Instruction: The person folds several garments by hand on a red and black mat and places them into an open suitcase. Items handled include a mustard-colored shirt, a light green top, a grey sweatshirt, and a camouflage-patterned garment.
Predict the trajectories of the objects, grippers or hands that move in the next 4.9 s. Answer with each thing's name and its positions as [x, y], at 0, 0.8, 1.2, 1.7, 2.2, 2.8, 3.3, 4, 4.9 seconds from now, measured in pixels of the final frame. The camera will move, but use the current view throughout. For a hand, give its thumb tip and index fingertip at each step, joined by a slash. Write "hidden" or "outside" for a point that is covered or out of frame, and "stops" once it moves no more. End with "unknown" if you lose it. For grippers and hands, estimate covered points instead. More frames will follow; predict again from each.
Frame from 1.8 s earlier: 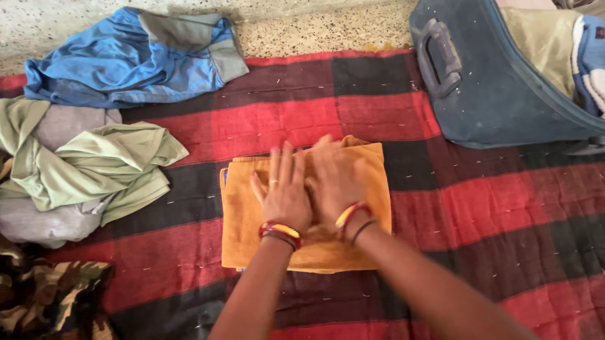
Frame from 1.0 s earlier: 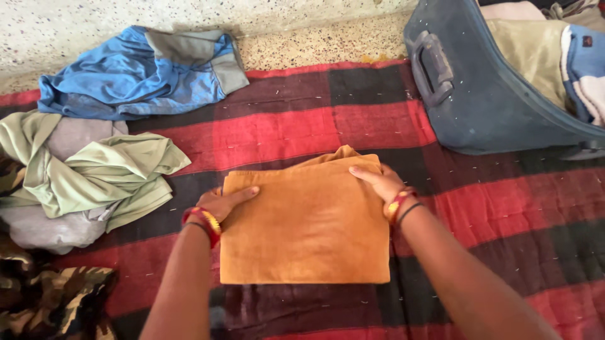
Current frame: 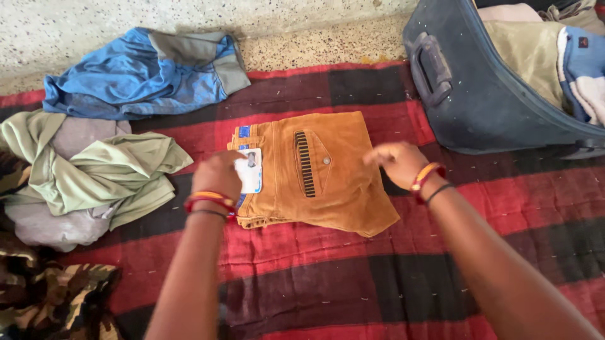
folded mustard trousers: [312, 173] [303, 177] [314, 166] [328, 174] [334, 174] [330, 147] [399, 103] outside outside
left hand: [232, 170]/[244, 161] [271, 175]/[211, 158] [286, 195]/[260, 207] [339, 202]/[326, 171] [309, 189]/[265, 154] [307, 164]/[263, 120] [363, 125]/[317, 69] [591, 73]/[528, 10] [554, 35]/outside
right hand: [384, 165]/[369, 162] [341, 167]/[377, 142] [342, 131]/[349, 116] [328, 166]/[339, 131] [363, 176]/[394, 150] [365, 172]/[384, 112] [439, 134]/[465, 57] outside outside

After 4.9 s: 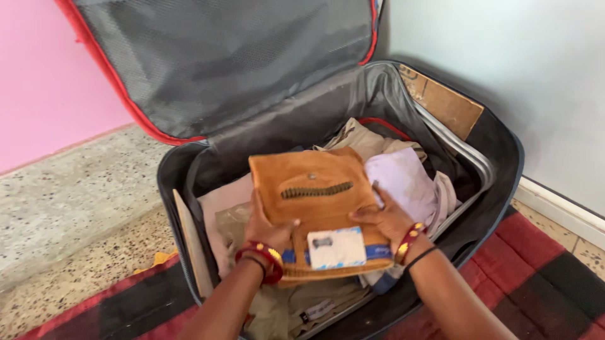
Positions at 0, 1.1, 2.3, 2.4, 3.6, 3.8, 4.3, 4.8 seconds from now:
folded mustard trousers: [319, 208] [328, 216] [346, 154] [344, 154] [353, 144] stops
left hand: [296, 220]/[252, 187] [302, 243]/[278, 196] [314, 156]/[314, 138] [315, 156]/[312, 136] [339, 191]/[335, 167] [333, 208]/[323, 176] [321, 233]/[312, 190] [290, 255]/[279, 202]
right hand: [351, 213]/[363, 185] [355, 227]/[359, 206] [348, 165]/[364, 161] [346, 165]/[363, 161] [349, 171]/[353, 162] [367, 197]/[384, 164] [360, 223]/[379, 183] [367, 225]/[382, 187]

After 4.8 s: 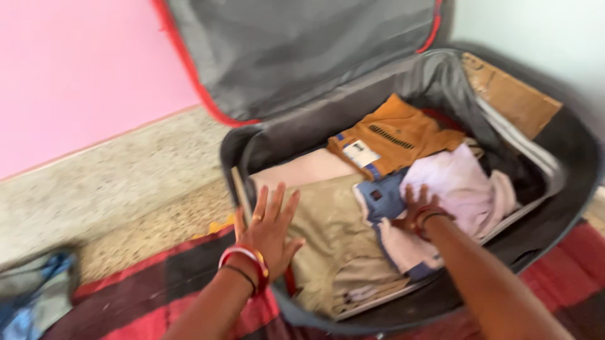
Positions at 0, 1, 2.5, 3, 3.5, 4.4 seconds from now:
left hand: [299, 242]/[293, 193] outside outside outside outside outside
right hand: [387, 222]/[407, 185] [61, 317]/[40, 297] outside outside outside outside

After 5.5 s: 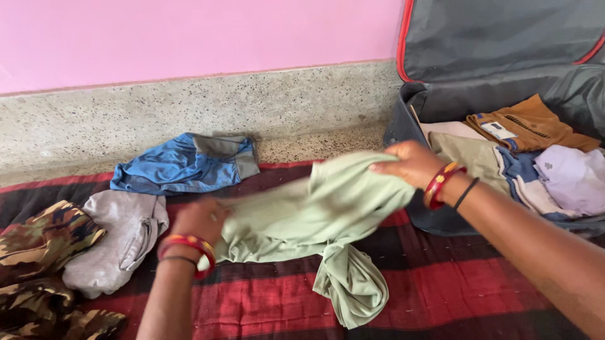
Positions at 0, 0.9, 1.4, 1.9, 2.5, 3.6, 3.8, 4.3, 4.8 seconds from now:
light green T-shirt: [317, 217] [297, 216] [293, 237] [259, 207] [244, 201] [276, 268] [271, 265] [286, 335] [261, 223]
left hand: [229, 208]/[220, 208] [257, 174]/[256, 175] [286, 189]/[289, 182] [169, 145]/[173, 128] outside/[3, 134] [217, 293]/[211, 233] [210, 278]/[213, 260] [203, 321]/[199, 304] [212, 217]/[187, 169]
right hand: [372, 167]/[369, 166] [380, 164]/[372, 155] [323, 206]/[303, 175] [355, 210]/[349, 198] [435, 153]/[429, 146] [371, 262]/[362, 229] [359, 266]/[352, 244] [403, 304]/[384, 296] [369, 211]/[366, 179]

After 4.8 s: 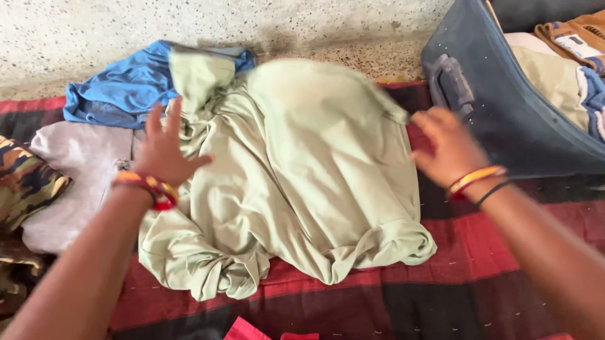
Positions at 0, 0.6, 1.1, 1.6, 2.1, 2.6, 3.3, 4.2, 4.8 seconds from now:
light green T-shirt: [288, 175] [287, 177] [287, 177] [287, 159] [285, 179] [292, 215] [300, 227] [315, 248] [318, 237]
left hand: [213, 161]/[173, 94] [280, 272]/[270, 216] [222, 270]/[239, 212] [146, 223]/[160, 201] [178, 276]/[204, 239] [149, 260]/[155, 249] [140, 247]/[135, 232] [177, 225]/[158, 188] [177, 146]/[158, 141]
right hand: [415, 158]/[417, 117] [348, 238]/[349, 186] [399, 261]/[368, 213] [477, 193]/[449, 176] [447, 245]/[436, 238] [482, 242]/[470, 234] [478, 233]/[480, 213] [441, 209]/[462, 169] [425, 144]/[432, 129]

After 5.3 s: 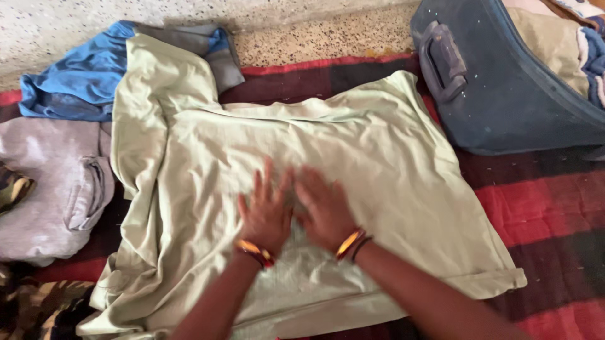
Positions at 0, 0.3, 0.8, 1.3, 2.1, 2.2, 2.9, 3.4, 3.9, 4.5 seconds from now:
light green T-shirt: [298, 198] [298, 198] [298, 198] [298, 198] [295, 213] [294, 212] [285, 178] [285, 178] [279, 178] [284, 240]
left hand: [289, 212]/[287, 172] [213, 214]/[192, 182] [256, 234]/[240, 203] [220, 283]/[212, 232] outside outside [236, 201]/[215, 163] [221, 228]/[197, 195] [145, 268]/[172, 227] [137, 335]/[164, 299]
right hand: [296, 217]/[300, 178] [389, 197]/[401, 168] [361, 228]/[372, 196] [394, 271]/[386, 231] [525, 292]/[499, 278] [516, 294]/[484, 270] [391, 190]/[400, 159] [373, 197]/[386, 164] [468, 216]/[451, 186] [535, 284]/[482, 248]

